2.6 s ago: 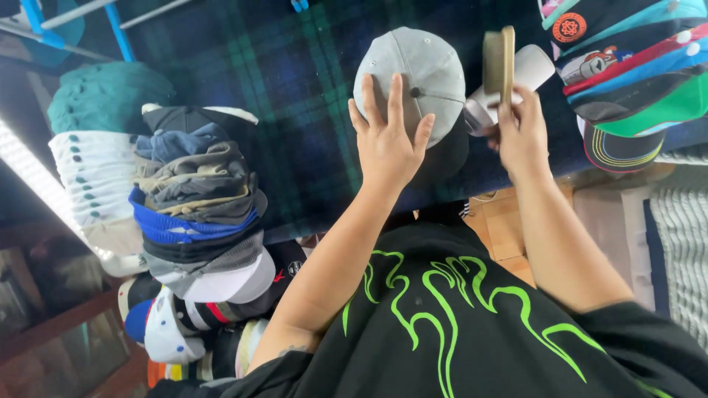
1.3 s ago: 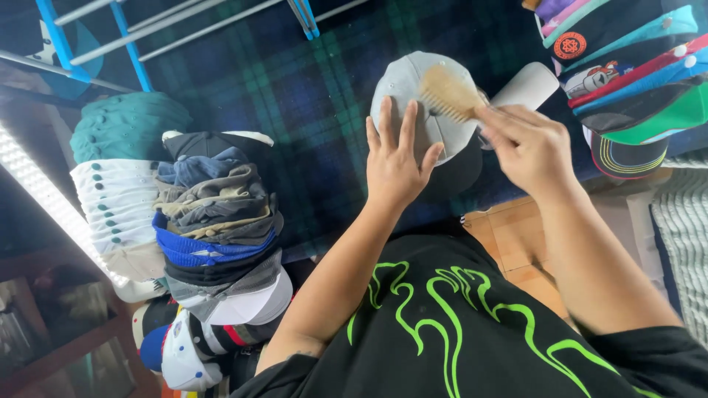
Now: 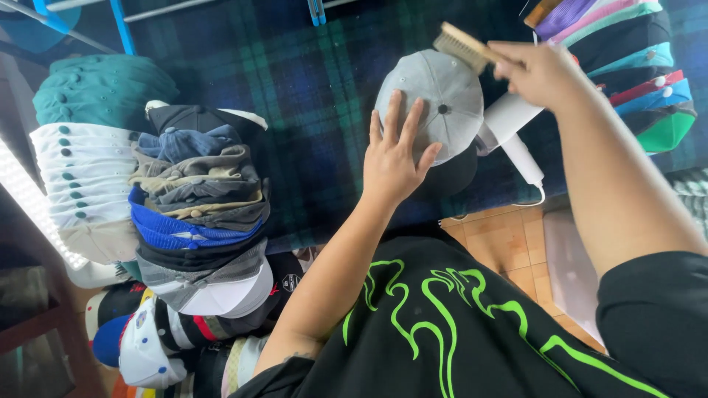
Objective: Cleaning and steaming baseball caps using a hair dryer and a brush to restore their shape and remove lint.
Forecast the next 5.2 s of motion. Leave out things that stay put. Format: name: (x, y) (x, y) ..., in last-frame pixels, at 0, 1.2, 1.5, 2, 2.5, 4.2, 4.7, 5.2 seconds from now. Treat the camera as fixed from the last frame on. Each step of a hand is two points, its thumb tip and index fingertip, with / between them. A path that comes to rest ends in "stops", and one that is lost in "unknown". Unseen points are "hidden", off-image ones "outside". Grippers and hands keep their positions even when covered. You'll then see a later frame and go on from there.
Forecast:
wooden cleaning brush: (470, 48) (488, 152) (505, 82) (432, 99) (407, 40) hidden (421, 92) (459, 39)
left hand: (441, 144)/(421, 101) (437, 149)/(418, 102) (435, 152)/(415, 104) (433, 151)/(400, 105) (408, 158)/(376, 136) (395, 183)/(393, 174) (398, 183)/(392, 173) (401, 179)/(389, 173)
right hand: (498, 69)/(488, 49) (477, 191)/(488, 165) (497, 133)/(501, 110) (472, 116)/(453, 98) (443, 51)/(422, 38) unknown

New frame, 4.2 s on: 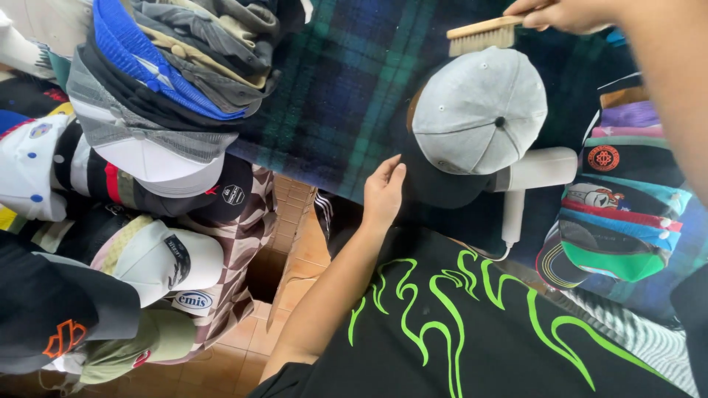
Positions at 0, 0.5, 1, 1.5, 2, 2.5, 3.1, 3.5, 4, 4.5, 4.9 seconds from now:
wooden cleaning brush: hidden (490, 95) (551, 71) (543, 117) (546, 128) (467, 155) (501, 155) (528, 170) (496, 191) (492, 179) (487, 180)
left hand: (399, 166)/(402, 156) (402, 168)/(402, 155) (407, 166)/(399, 153) (405, 164)/(398, 154) (431, 162)/(426, 147) (453, 177)/(459, 170) (473, 187)/(463, 175) (490, 200)/(498, 176) (472, 208)/(457, 203) (459, 195)/(457, 194) (445, 199)/(440, 187)

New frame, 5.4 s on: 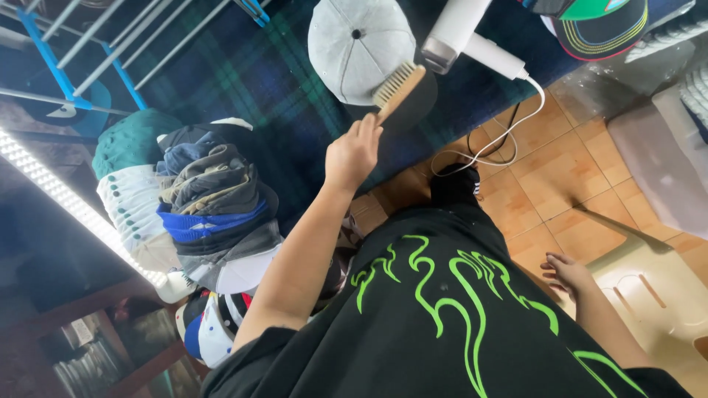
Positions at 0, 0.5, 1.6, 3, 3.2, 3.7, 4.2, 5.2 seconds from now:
wooden cleaning brush: (396, 93) (389, 106) (355, 112) (315, 6) (304, 6) outside (414, 6) (428, 70)
left hand: (380, 132)/(374, 119) (369, 139)/(365, 129) (321, 134)/(323, 123) (307, 46)/(316, 68) (304, 32)/(315, 57) (364, 18)/(354, 20) (419, 36)/(399, 51) (426, 87)/(417, 99)
right hand: (550, 255)/(546, 255) (543, 261)/(541, 259) (527, 247)/(525, 247) (603, 181)/(596, 185) (623, 181)/(618, 187) (636, 157)/(628, 163) (621, 160)/(615, 167) (368, 40)/(347, 20)

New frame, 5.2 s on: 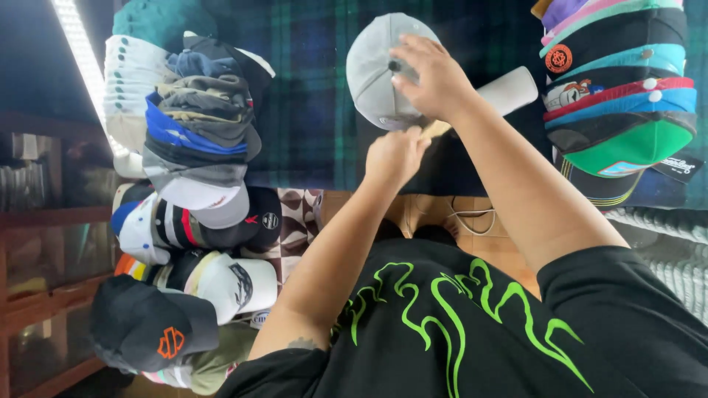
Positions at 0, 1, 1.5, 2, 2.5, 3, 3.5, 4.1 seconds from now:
wooden cleaning brush: (435, 130) (396, 140) (337, 129) (319, 120) (340, 112) (360, 150) (445, 128) (424, 180)
left hand: (425, 143)/(413, 147) (375, 166)/(369, 162) (320, 156)/(328, 155) (325, 148)/(333, 138) (347, 136)/(342, 125) (376, 181)/(363, 170) (450, 158)/(438, 139) (422, 206)/(417, 190)
right hand: (397, 78)/(392, 50) (374, 92)/(376, 55) (374, 91)/(378, 54) (377, 90)/(378, 50) (377, 95)/(376, 49) (381, 92)/(382, 51) (389, 80)/(386, 48) (384, 80)/(379, 47)

